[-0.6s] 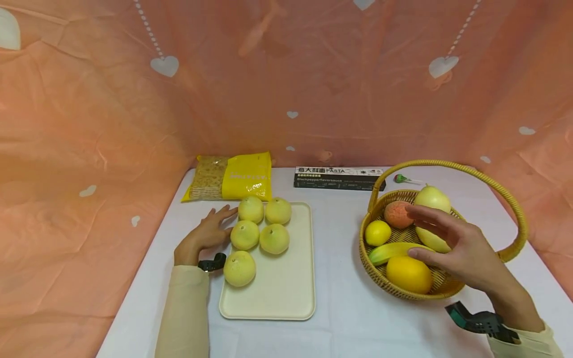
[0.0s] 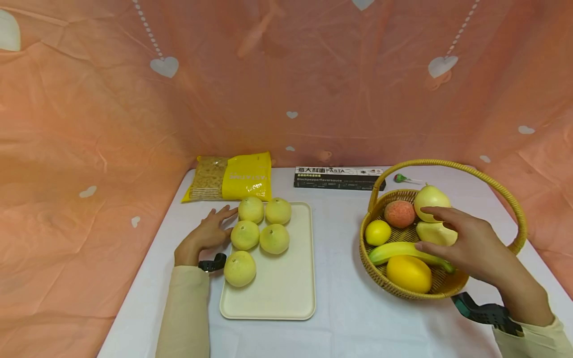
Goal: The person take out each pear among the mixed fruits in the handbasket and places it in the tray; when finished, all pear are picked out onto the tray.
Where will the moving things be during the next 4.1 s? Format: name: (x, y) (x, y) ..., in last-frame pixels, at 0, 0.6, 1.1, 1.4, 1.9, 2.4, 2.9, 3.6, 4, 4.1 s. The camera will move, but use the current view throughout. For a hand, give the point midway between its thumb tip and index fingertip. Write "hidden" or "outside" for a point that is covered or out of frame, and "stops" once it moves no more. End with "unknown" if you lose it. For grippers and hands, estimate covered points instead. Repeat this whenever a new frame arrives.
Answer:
pale yellow pear: (436, 234) (436, 234) (432, 233) (432, 233) (432, 232) (436, 238) (423, 237) (346, 240) (305, 250) (300, 251)
right hand: (416, 229) (428, 234) (432, 236) (433, 234) (433, 234) (435, 242) (410, 237) (336, 241) (296, 251) (291, 252)

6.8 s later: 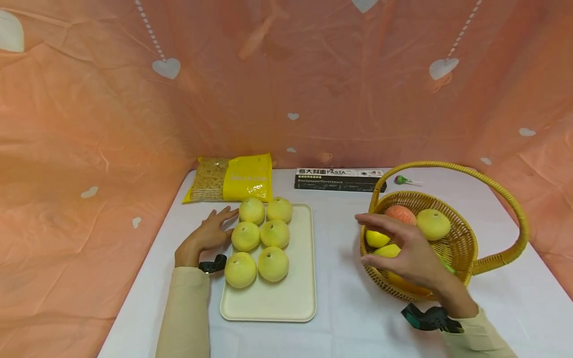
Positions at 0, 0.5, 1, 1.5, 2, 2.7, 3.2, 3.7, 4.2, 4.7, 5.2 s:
pale yellow pear: (432, 225) (432, 225) (432, 225) (432, 225) (431, 224) (430, 229) (429, 229) (390, 243) (343, 254) (306, 266) (273, 284)
right hand: (355, 240) (419, 220) (415, 212) (421, 217) (424, 223) (423, 230) (418, 226) (381, 243) (336, 255) (298, 267) (265, 286)

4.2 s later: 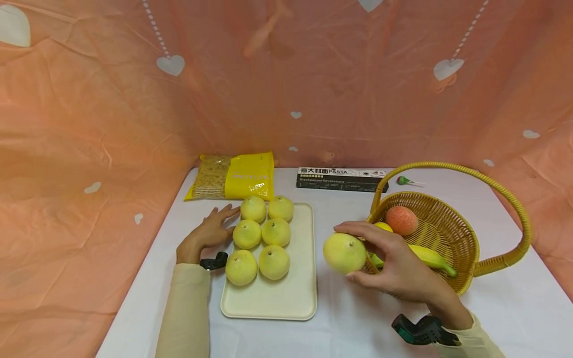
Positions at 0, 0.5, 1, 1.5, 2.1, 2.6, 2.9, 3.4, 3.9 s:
pale yellow pear: (345, 254) (307, 265) (274, 282) (259, 294) (254, 300) (253, 302) (256, 298) stops
left hand: (236, 219) (236, 219) (236, 219) (237, 219) (236, 219) (236, 219) (236, 219) (236, 219) (213, 204)
right hand: (337, 255) (299, 266) (266, 284) (250, 294) (245, 306) (244, 308) (246, 301) (269, 290) (390, 237)

